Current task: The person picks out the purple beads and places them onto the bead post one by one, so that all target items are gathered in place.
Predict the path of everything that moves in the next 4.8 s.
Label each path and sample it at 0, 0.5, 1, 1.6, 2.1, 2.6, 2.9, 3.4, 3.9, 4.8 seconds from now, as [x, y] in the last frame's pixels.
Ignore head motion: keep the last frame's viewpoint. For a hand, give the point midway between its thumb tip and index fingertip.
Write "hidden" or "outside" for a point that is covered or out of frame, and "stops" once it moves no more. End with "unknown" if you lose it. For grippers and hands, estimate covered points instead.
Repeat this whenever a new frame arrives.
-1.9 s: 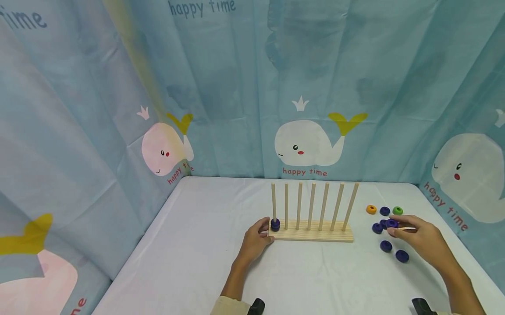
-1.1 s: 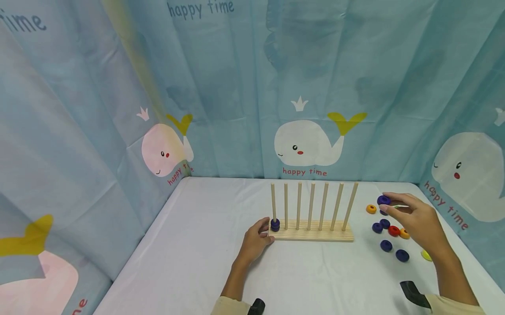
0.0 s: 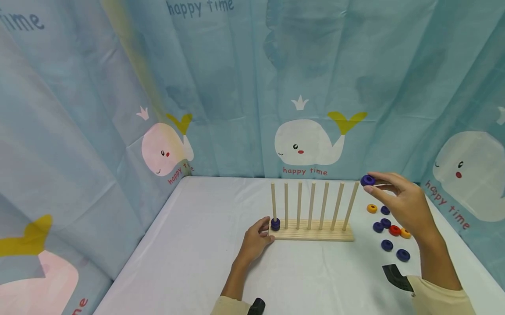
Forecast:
purple bead: [368, 180] [353, 175] [335, 175] [317, 179] [305, 183] [292, 182] [285, 184] [277, 184] [276, 183] [274, 217]
right hand: [366, 183] [351, 178] [333, 178] [314, 182] [301, 185] [287, 185] [280, 185] [273, 186] stops

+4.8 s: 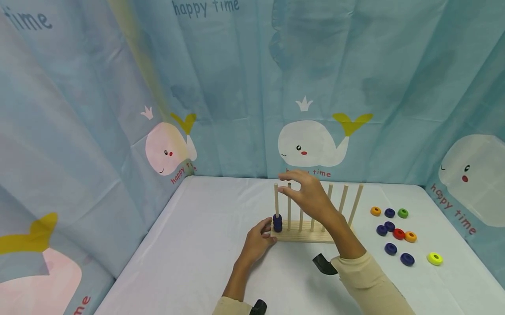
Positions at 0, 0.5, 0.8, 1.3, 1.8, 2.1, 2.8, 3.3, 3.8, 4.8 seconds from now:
right hand: [274, 185] [288, 184] [300, 186] [319, 193] [340, 201] [352, 207] [375, 212] [384, 218] [387, 228] [399, 247]

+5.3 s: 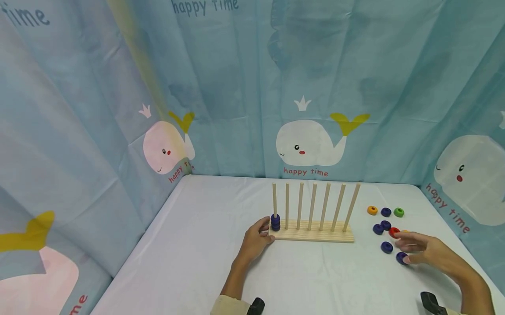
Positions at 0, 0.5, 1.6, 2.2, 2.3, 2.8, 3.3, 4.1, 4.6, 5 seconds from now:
purple bead: [402, 258] [402, 257] [396, 232] [388, 226] [386, 225] [380, 219] [377, 213] [374, 205] [370, 197] [361, 193]
right hand: [399, 251] [399, 255] [394, 232] [386, 225] [385, 224] [379, 218] [375, 213] [373, 207] [370, 199] [360, 196]

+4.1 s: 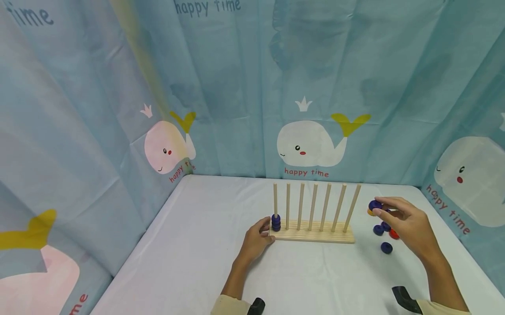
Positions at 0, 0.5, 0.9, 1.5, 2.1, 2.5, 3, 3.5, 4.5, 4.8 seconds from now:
purple bead: [375, 206] [370, 198] [362, 194] [342, 189] [330, 186] [321, 184] [312, 182] [299, 181] [282, 183] [279, 184]
right hand: [374, 208] [370, 200] [361, 196] [341, 192] [329, 188] [319, 186] [310, 184] [296, 183] [279, 185] [276, 185]

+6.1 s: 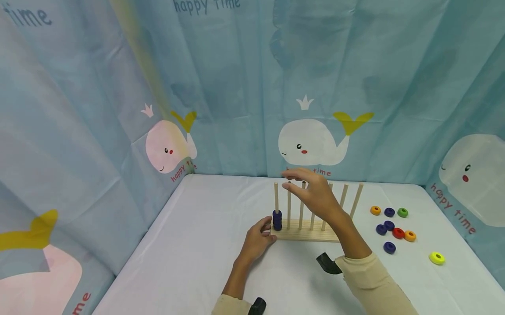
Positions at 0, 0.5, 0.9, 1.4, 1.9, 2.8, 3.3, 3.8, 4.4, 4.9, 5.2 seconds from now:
right hand: [279, 181] [295, 182] [312, 189] [330, 200] [348, 212] [378, 226] [383, 232] [383, 242] [386, 246] stops

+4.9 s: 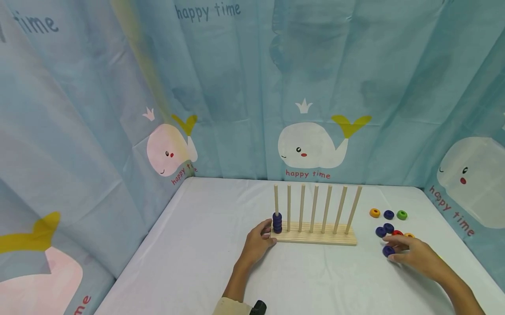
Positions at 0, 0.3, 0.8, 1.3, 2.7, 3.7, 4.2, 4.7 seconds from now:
purple bead: [388, 251] [388, 249] [387, 236] [383, 226] [365, 205] [342, 198] [329, 194] [317, 190]
right hand: [383, 252] [384, 250] [382, 240] [379, 228] [362, 206] [339, 200] [326, 196] [313, 194]

